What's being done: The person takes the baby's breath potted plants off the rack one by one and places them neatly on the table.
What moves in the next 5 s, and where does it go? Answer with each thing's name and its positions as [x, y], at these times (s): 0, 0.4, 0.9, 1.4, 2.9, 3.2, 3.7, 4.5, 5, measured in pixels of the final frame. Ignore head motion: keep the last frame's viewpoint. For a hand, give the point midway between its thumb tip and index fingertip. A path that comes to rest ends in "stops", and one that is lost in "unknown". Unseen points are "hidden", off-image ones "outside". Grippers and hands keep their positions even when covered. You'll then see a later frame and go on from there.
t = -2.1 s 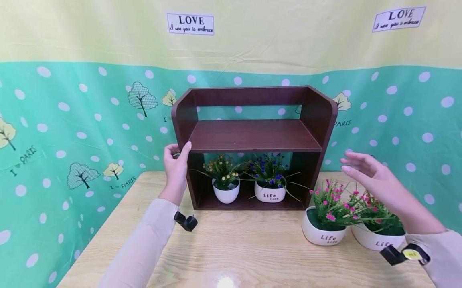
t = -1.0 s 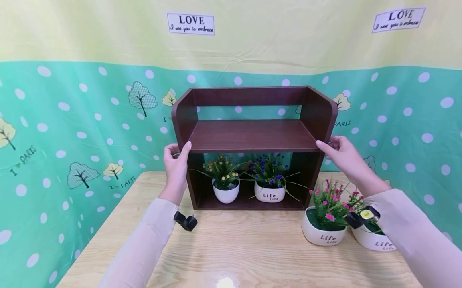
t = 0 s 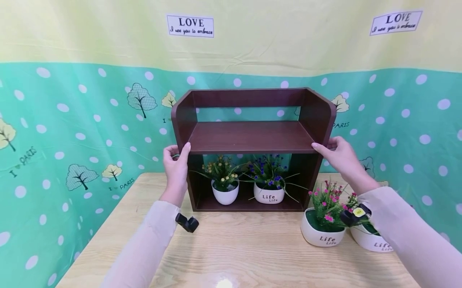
left hand: [178, 145] [178, 147] [181, 145] [215, 162] [255, 193] [257, 189] [263, 184] stops

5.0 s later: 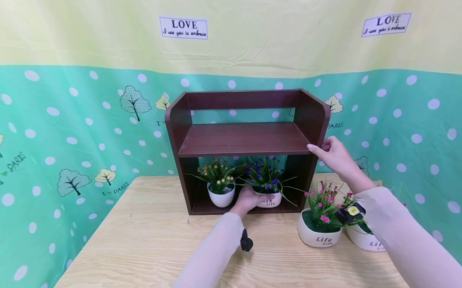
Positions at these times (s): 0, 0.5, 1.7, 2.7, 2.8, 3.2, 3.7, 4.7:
blue flowers in white oval pot: [265, 185] [266, 187] [266, 205] [266, 216] stops
left hand: [261, 188] [261, 191] [268, 206] [270, 219] [271, 220] [270, 220] [256, 220] [225, 203]

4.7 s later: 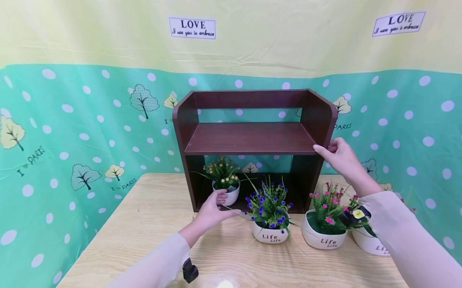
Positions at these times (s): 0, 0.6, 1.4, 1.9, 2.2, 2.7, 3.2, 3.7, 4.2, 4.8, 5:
yellow flowers in white round pot: [225, 182] [225, 182] [225, 182] [225, 182] [224, 183] [223, 186] [219, 195] [214, 203] [211, 208] [208, 212] [207, 213]
left hand: [229, 202] [217, 195] [223, 187] [223, 187] [223, 186] [222, 189] [217, 198] [212, 209] [208, 214] [203, 219] [202, 221]

